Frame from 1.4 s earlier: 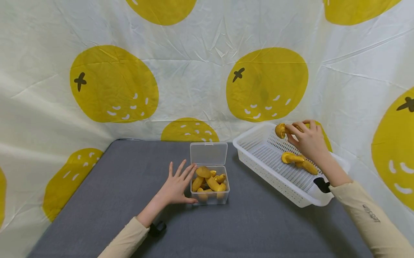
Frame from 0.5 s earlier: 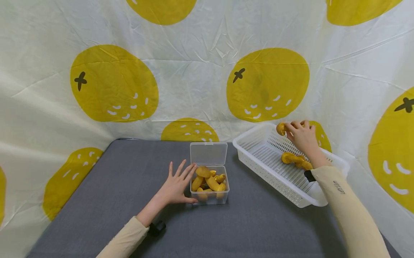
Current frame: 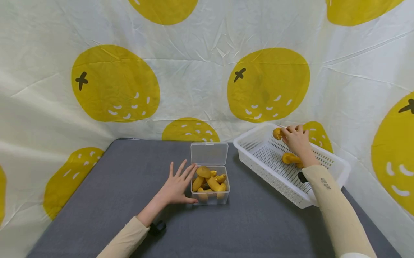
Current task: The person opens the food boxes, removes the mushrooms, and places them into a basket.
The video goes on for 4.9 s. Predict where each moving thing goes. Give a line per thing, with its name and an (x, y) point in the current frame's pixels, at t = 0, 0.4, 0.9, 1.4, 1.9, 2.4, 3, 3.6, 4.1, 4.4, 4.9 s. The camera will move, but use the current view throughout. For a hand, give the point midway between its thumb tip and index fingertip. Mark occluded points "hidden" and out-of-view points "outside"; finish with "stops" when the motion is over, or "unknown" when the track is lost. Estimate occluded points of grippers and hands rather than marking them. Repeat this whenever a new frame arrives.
small yellow mushroom with round brown cap: (281, 134) (271, 143) stops
right hand: (288, 134) (287, 134) (286, 134) (283, 138) (273, 145) (256, 157) (233, 169) (217, 174) (209, 174) stops

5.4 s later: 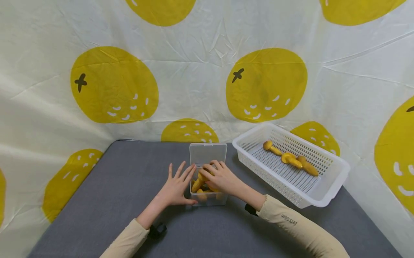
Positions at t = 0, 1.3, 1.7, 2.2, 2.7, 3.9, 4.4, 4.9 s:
large thick-stemmed mushroom with brown cap: (199, 181) (226, 171) (243, 164) (265, 150) (281, 138) (279, 138) (276, 144) (263, 153)
right hand: (206, 178) (235, 168) (252, 162) (277, 148) (292, 135) (289, 135) (287, 139) (287, 139)

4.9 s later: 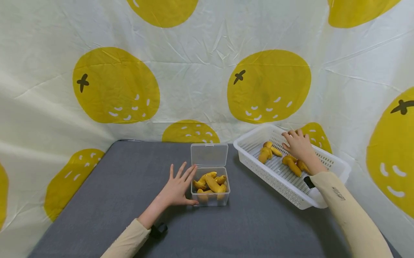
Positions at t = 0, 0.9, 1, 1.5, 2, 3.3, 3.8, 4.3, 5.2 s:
yellow mushroom with wide flared cap: (212, 183) (212, 183) (212, 183) (212, 183) (212, 183) (212, 183) (211, 181) (213, 180) (222, 171)
right hand: (288, 139) (276, 146) (272, 148) (257, 159) (237, 171) (222, 180) (223, 180) (226, 176) (229, 172)

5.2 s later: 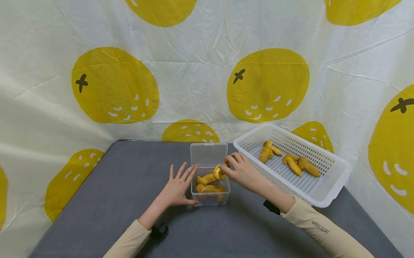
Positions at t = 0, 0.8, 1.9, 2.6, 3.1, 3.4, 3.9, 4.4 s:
yellow mushroom with wide flared cap: (221, 172) (256, 162) (289, 140) (286, 141) (281, 154) stops
right hand: (229, 173) (263, 158) (293, 135) (293, 135) (291, 136) (289, 138) (284, 145) (271, 156)

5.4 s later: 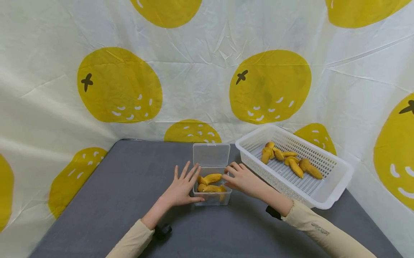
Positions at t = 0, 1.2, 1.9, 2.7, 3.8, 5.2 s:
yellow mushroom with flat cap and tapered stem: (223, 193) (223, 193) (220, 187) (221, 183) (238, 168) (284, 147)
right hand: (228, 184) (215, 189) (217, 187) (219, 184) (237, 173) (285, 152)

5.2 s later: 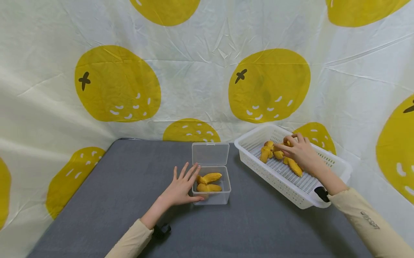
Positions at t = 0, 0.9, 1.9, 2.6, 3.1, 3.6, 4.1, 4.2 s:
yellow mushroom with flat cap and tapered stem: (283, 145) (286, 136) (269, 157) stops
right hand: (284, 151) (288, 140) (283, 138) (282, 145) (267, 158) (241, 173) (219, 184) (215, 185)

